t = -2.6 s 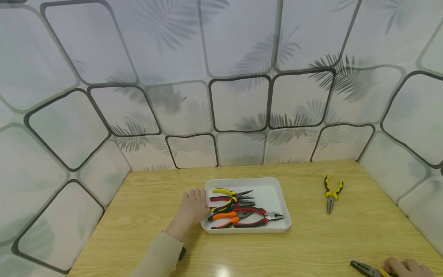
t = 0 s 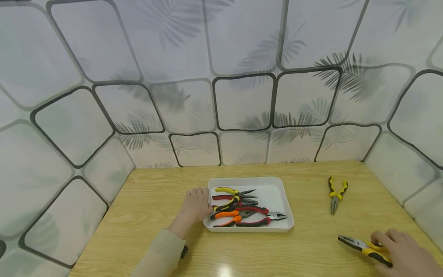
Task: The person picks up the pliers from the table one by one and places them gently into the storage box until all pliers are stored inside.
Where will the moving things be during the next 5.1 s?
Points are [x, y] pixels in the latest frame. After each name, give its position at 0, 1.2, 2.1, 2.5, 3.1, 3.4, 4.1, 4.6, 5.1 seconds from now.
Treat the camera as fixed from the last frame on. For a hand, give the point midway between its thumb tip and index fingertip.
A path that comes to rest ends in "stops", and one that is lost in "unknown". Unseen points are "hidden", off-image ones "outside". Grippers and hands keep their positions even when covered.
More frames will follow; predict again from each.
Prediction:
large yellow-black combination pliers: [365, 249] [353, 233] [341, 224] [337, 219] [331, 216] [328, 214] [320, 210] [314, 209] [308, 206]
right hand: [371, 253] [357, 236] [345, 229] [341, 224] [336, 219] [333, 217] [325, 213] [319, 211] [313, 209]

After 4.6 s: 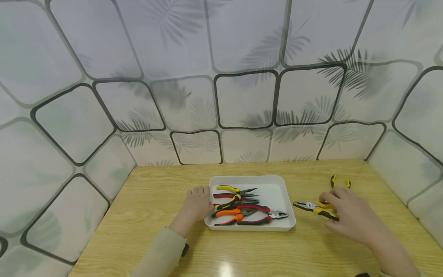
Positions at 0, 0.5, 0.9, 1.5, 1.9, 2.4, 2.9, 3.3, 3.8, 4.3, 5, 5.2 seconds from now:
large yellow-black combination pliers: [316, 209] [311, 206] [306, 204] [302, 203] [300, 202] [296, 201] [288, 198] [283, 197] [279, 198] [274, 200] [267, 201] [265, 201]
right hand: [321, 211] [316, 208] [311, 206] [307, 204] [304, 204] [300, 202] [291, 199] [287, 198] [283, 199] [279, 201] [272, 203] [270, 203]

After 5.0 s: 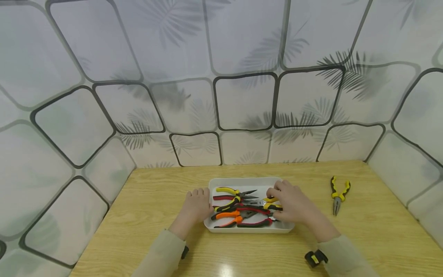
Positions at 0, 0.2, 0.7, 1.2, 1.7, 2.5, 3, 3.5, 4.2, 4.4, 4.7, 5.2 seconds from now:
large yellow-black combination pliers: [267, 203] [264, 203] [261, 204] [255, 202] stops
right hand: [271, 205] [270, 205] [266, 205] [261, 203] [259, 203] [257, 202] [258, 201] [259, 201] [263, 201] [264, 201] [267, 202] [273, 198]

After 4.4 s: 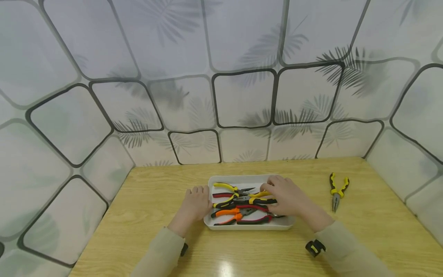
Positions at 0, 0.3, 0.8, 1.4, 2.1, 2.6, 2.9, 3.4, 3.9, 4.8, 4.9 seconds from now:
right hand: [264, 199] [266, 199] [272, 196] [282, 190] [289, 188] [296, 187] [298, 187] [304, 188] [309, 187] [317, 187] [318, 187]

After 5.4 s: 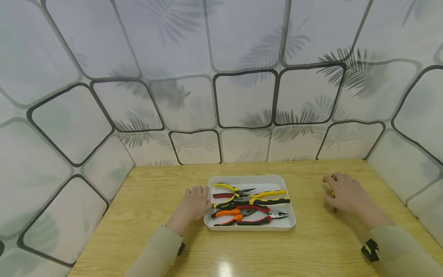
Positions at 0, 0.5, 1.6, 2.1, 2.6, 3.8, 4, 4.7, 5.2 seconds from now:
yellow-black long-nose pliers: [334, 209] [334, 209] [337, 193] [336, 192] [337, 193] [334, 193] stops
right hand: [323, 187] [327, 187] [331, 189] [332, 192] [332, 194] [333, 195] [333, 194] [334, 192] [333, 189]

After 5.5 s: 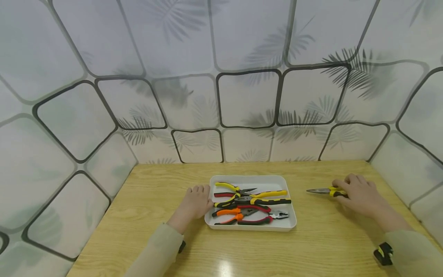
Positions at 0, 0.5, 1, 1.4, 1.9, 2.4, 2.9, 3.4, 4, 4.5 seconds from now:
yellow-black long-nose pliers: [333, 192] [328, 189] [323, 188] [317, 186] [309, 184] [303, 184] [294, 184] [290, 185] [284, 185] [280, 186]
right hand: [333, 190] [327, 187] [322, 186] [318, 185] [309, 182] [303, 183] [295, 183] [291, 184] [286, 184] [281, 185]

